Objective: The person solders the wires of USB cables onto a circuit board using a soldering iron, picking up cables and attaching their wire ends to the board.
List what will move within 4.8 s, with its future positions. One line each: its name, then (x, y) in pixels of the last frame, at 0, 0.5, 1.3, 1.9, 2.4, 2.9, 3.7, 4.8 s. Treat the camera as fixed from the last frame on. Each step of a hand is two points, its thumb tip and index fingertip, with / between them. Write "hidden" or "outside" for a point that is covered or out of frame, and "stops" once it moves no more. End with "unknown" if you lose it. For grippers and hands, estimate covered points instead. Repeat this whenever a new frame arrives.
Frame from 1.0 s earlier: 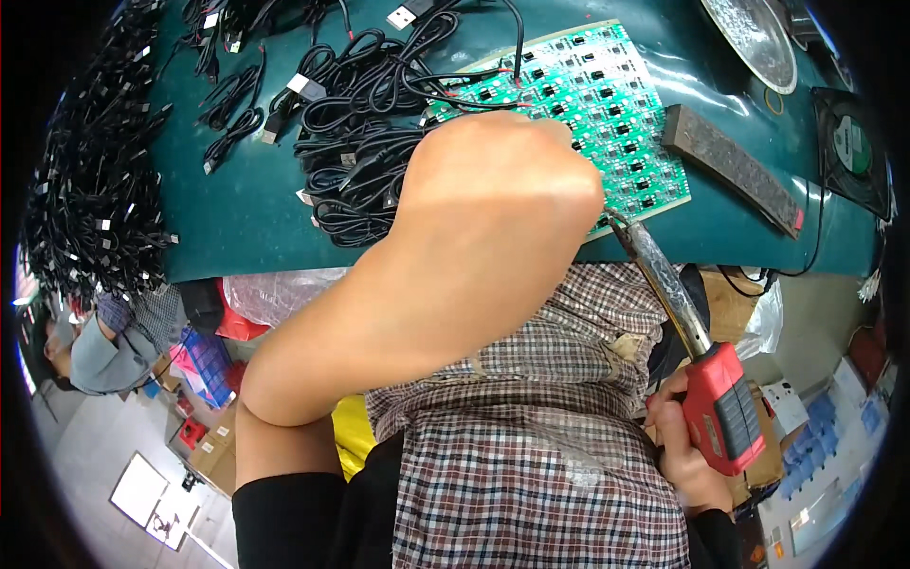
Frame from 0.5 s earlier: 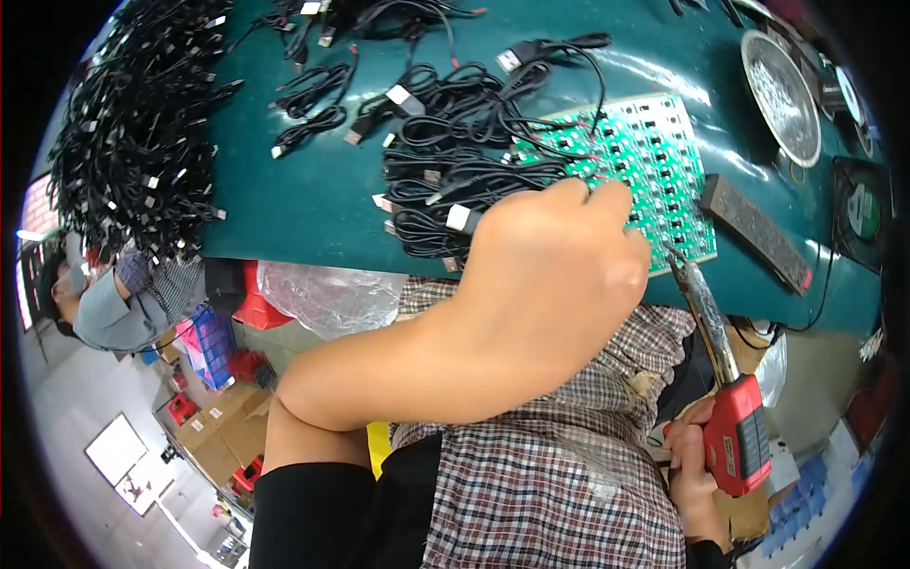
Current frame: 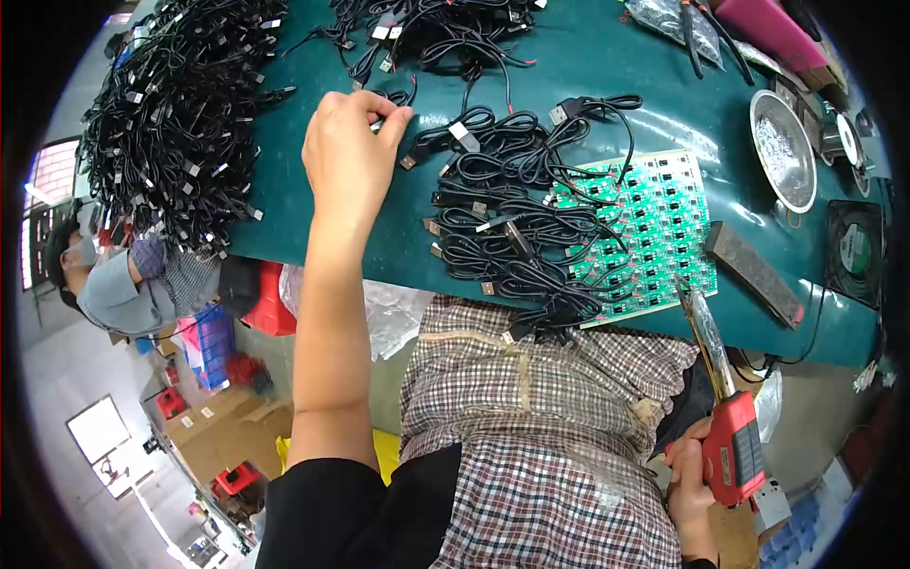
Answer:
red-handled soldering iron: (727, 401) (725, 409) (709, 423) (689, 419) (688, 417) (699, 421) (691, 430) (700, 434)
coiled black USB cable: (384, 114) (382, 151) hidden hidden hidden hidden hidden hidden
left hand: (399, 113)/(387, 116) (375, 137)/(366, 119) (620, 304)/(620, 300) (620, 300)/(623, 294) (614, 300)/(620, 293) (613, 300)/(619, 293) (610, 299)/(613, 294) (611, 295)/(617, 287)
right hand: (682, 444)/(687, 435) (680, 446)/(683, 441) (659, 461)/(666, 446) (647, 463)/(657, 448) (647, 462)/(658, 445) (652, 465)/(660, 447) (649, 473)/(656, 458) (653, 474)/(658, 458)

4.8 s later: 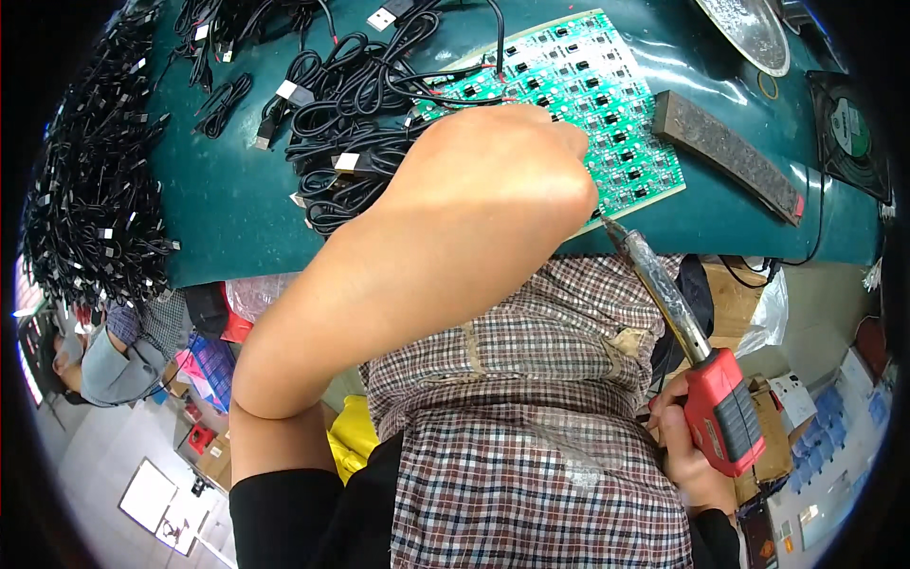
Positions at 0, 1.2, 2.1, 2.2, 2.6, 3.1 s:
red-handled soldering iron: (702, 364) (796, 280) (740, 168) (729, 172) (723, 174) (706, 176)
green circuit board panel: (580, 111) (565, 133) (522, 165) (511, 168) (490, 174) (490, 174)
bunch of black USB cables: (355, 128) (320, 144) (340, 156) (332, 158) (315, 158) (365, 187)
left hand: (539, 219)/(544, 207) (535, 203)/(503, 73) (478, 274)/(457, 155) (471, 277)/(448, 159) (462, 280)/(397, 144) (377, 110)/(344, 53)
right hand: (653, 418)/(657, 399) (744, 333)/(760, 299) (714, 208)/(753, 178) (708, 212)/(746, 181) (697, 220)/(736, 191) (692, 218)/(726, 190)

